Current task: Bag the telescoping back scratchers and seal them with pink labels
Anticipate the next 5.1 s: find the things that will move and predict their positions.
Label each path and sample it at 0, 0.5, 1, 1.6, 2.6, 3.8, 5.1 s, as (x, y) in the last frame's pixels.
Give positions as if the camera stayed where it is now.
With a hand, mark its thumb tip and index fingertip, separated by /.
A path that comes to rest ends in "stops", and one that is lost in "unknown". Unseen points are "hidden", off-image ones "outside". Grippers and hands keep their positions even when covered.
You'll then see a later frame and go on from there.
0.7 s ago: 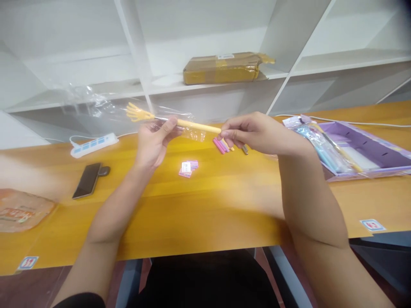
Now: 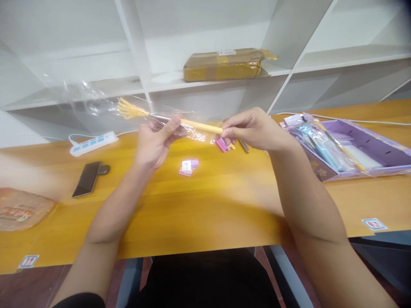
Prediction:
yellow back scratcher with yellow grip: (168, 119) (170, 121) (151, 114) (147, 113) (167, 122) (176, 126) (179, 127)
clear plastic bag: (128, 108) (161, 116) (145, 111) (140, 109) (156, 113) (161, 113) (167, 112)
left hand: (182, 116)/(177, 120) (207, 135)/(203, 138) (186, 123)/(181, 125) (183, 120)/(178, 124) (206, 139)/(199, 139) (213, 154)/(208, 151) (215, 168)/(209, 144)
right hand: (214, 135)/(219, 143) (206, 148)/(209, 142) (220, 146)/(222, 140) (218, 150)/(214, 132) (217, 137)/(211, 147) (208, 158)/(221, 153) (212, 157)/(226, 158)

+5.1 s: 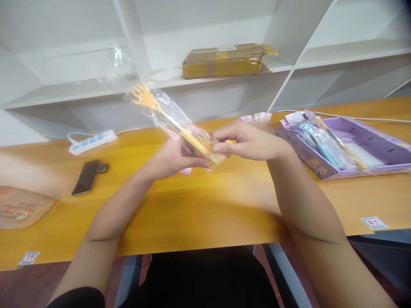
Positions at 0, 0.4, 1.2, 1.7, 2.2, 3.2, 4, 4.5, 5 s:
yellow back scratcher with yellow grip: (176, 125) (178, 126) (183, 117) (186, 115) (189, 112) (176, 167) (179, 170) stops
clear plastic bag: (163, 110) (165, 111) (174, 101) (177, 98) (180, 92) (171, 159) (176, 162) (178, 162) (180, 162)
pink label card: (185, 164) (185, 164) (185, 164) (185, 164) (185, 164) (185, 164) (189, 158) (201, 153) (196, 183)
left hand: (212, 166)/(207, 142) (210, 167)/(204, 144) (207, 164)/(205, 137) (204, 162)/(204, 137) (209, 165)/(209, 137) (174, 117)/(169, 120) (175, 124)/(175, 126) (179, 128)/(179, 125) (180, 128)/(180, 127)
right hand: (209, 155)/(224, 156) (207, 154)/(223, 156) (207, 142)/(223, 152) (208, 159)/(212, 161) (205, 157)/(213, 163) (192, 181)/(189, 187) (187, 158)/(192, 163) (204, 136)/(202, 139) unknown

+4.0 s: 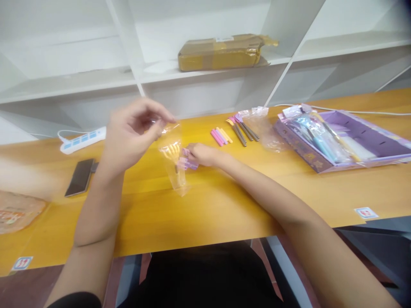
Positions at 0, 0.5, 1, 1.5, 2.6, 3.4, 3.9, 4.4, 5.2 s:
yellow back scratcher with yellow grip: (177, 168) (176, 169) (178, 168) (175, 171) (175, 173) (175, 175) (175, 175) (176, 177) (181, 179)
clear plastic bag: (173, 159) (175, 160) (177, 159) (176, 162) (175, 163) (176, 163) (175, 166) (178, 169) (183, 171)
pink label card: (187, 155) (200, 150) (197, 183) (194, 218) (204, 137) (196, 120) (191, 120) (184, 132) (185, 150)
left hand: (171, 119)/(171, 121) (175, 123)/(175, 120) (177, 123)/(177, 122) (173, 124)/(177, 124) (173, 125)/(180, 126) (169, 118)/(183, 126) (166, 118)/(182, 126) (161, 118)/(189, 127) (171, 123)/(190, 128)
right hand: (184, 155)/(189, 160) (201, 132)/(199, 135) unknown

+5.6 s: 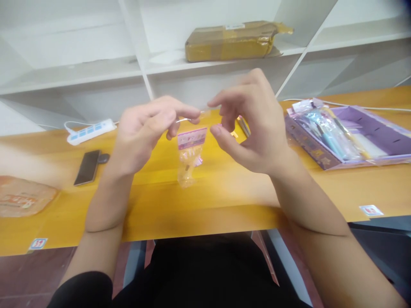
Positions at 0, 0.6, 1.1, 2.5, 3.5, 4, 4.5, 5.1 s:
yellow back scratcher with yellow grip: (187, 167) (188, 165) (188, 165) (187, 165) (233, 96) (381, 83) (342, 116) (343, 121)
clear plastic bag: (189, 158) (187, 157) (188, 158) (188, 158) (235, 84) (381, 69) (339, 111) (340, 117)
pink label card: (192, 139) (187, 133) (185, 137) (186, 133) (242, 62) (391, 25) (328, 97) (326, 99)
left hand: (183, 115)/(196, 115) (184, 115)/(194, 119) (185, 119)/(180, 124) (187, 138)/(185, 139) (156, 117)/(152, 122) (161, 124)/(162, 128) (162, 131)/(164, 134) (164, 132)/(165, 135)
right hand: (213, 129)/(206, 113) (193, 144)/(186, 127) (191, 145)/(202, 146) (197, 141)/(204, 146) (232, 112)/(226, 106) (367, 87)/(375, 77) (327, 131)/(351, 118) unknown

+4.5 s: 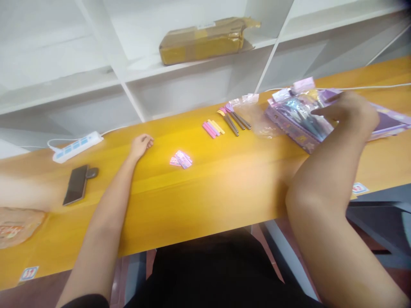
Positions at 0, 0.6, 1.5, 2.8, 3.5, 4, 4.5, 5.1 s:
yellow back scratcher with yellow grip: (319, 103) (319, 108) (321, 117) stops
clear plastic bag: (315, 98) (316, 104) (319, 114) stops
yellow back scratcher with bare metal shaft: (229, 122) (229, 122) (229, 122) (216, 123) (201, 86) (167, 237) (171, 240) (169, 217)
yellow handle sleeve: (215, 127) (215, 127) (215, 127) (215, 127) (198, 113) hidden hidden hidden
left hand: (150, 138)/(153, 141) (152, 138)/(154, 142) (152, 139)/(155, 142) (153, 140)/(156, 143) (178, 128)/(182, 131) (188, 145)/(190, 149) (192, 148)/(196, 150) (195, 150)/(198, 154)

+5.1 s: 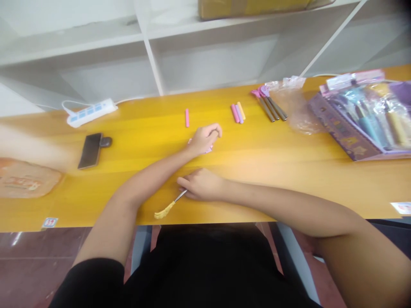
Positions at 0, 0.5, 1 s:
left hand: (215, 133)/(219, 137) (214, 134)/(218, 138) (184, 127)/(188, 132)

